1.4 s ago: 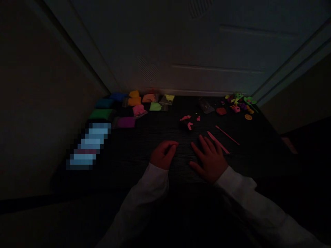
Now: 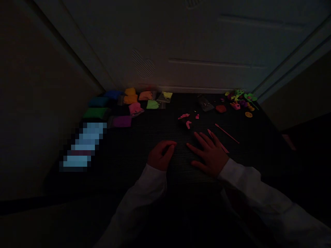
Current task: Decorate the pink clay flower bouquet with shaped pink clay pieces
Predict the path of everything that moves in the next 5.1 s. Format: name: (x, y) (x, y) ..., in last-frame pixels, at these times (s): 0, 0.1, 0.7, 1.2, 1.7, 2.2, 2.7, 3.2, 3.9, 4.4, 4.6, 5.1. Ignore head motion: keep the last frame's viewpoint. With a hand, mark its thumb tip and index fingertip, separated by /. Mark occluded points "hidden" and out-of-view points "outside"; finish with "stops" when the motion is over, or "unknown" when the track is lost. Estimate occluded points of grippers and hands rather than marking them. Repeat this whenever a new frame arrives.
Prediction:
left hand: (173, 145)/(176, 144) (173, 146)/(176, 144) (173, 146)/(176, 144) (173, 146)/(176, 144) (173, 145)/(176, 144) (173, 145)/(176, 144) (175, 150)/(181, 145) (177, 153)/(183, 148) (178, 155)/(186, 149) (179, 155)/(186, 149) (179, 155)/(186, 149) (182, 161)/(190, 154)
right hand: (193, 163)/(187, 145) (193, 163)/(187, 145) (192, 162)/(187, 145) (197, 158)/(192, 142) (190, 158)/(183, 149) (191, 164)/(185, 148) (189, 172)/(185, 151) (190, 171)/(185, 151) (194, 175)/(188, 154) (197, 176)/(191, 157) (197, 176)/(191, 158) (199, 173)/(194, 159)

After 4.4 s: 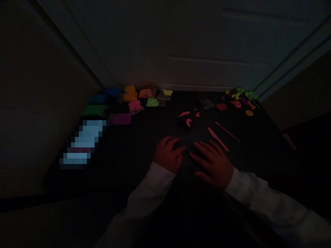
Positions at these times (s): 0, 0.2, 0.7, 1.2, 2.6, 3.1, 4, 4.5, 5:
left hand: (179, 153)/(186, 147) (179, 153)/(186, 147) (182, 159)/(190, 152) (184, 160)/(191, 153) (182, 157)/(188, 151) (181, 156)/(187, 150) stops

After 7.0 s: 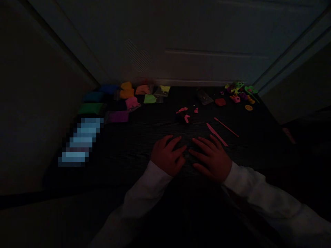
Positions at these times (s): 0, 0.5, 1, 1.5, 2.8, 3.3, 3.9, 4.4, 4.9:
left hand: (181, 155)/(186, 147) (181, 155)/(185, 147) (180, 155)/(185, 146) (177, 151)/(181, 143) (174, 147)/(178, 140) stops
right hand: (196, 166)/(189, 151) (197, 166)/(191, 152) (198, 165)/(193, 154) (197, 162)/(191, 147) (189, 159)/(183, 142) (191, 158)/(186, 140) (189, 160)/(185, 141) (194, 154)/(190, 138) (188, 159)/(185, 140)

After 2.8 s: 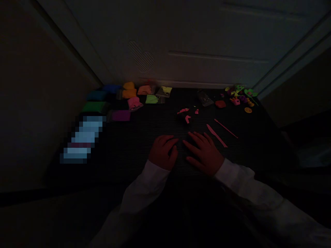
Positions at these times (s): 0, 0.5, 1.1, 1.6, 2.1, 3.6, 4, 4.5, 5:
right hand: (189, 158)/(184, 142) (191, 158)/(187, 141) (189, 160)/(186, 141) (195, 154)/(191, 138) (189, 159)/(186, 140) (188, 154)/(188, 142) (196, 153)/(191, 142) (191, 160)/(186, 141) (190, 161)/(185, 142)

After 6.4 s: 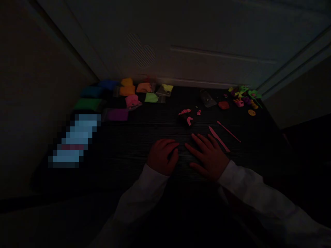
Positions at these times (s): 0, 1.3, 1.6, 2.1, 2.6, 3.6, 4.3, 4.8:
left hand: (177, 151)/(179, 144) (177, 151)/(179, 144) (176, 150)/(179, 144) (176, 150)/(179, 144) (176, 150)/(178, 144) (178, 151)/(180, 144) (188, 157)/(188, 142) (186, 148)/(185, 138)

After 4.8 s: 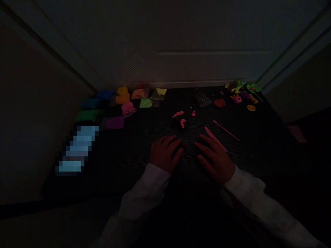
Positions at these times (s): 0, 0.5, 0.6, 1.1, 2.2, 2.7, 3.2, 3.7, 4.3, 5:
small black clay piece: (182, 148) (182, 148) (183, 148) (189, 152) (185, 166) (186, 170) (189, 169) (188, 167) (188, 171) (186, 173)
left hand: (181, 151)/(181, 140) (181, 148)/(182, 144) (181, 148)/(183, 146) (183, 155)/(184, 152) (183, 174)/(179, 160) (180, 176)/(179, 169) (182, 178)/(183, 170) (177, 177)/(183, 165) (184, 181)/(184, 166) (184, 179)/(182, 167)
right hand: (200, 158)/(196, 144) (200, 157)/(196, 142) (200, 157)/(196, 142) (195, 159)/(194, 150) (193, 175)/(195, 169) (194, 183)/(190, 174) (194, 172)/(191, 171) (192, 171)/(190, 169) (192, 173)/(191, 173) (190, 178)/(189, 177)

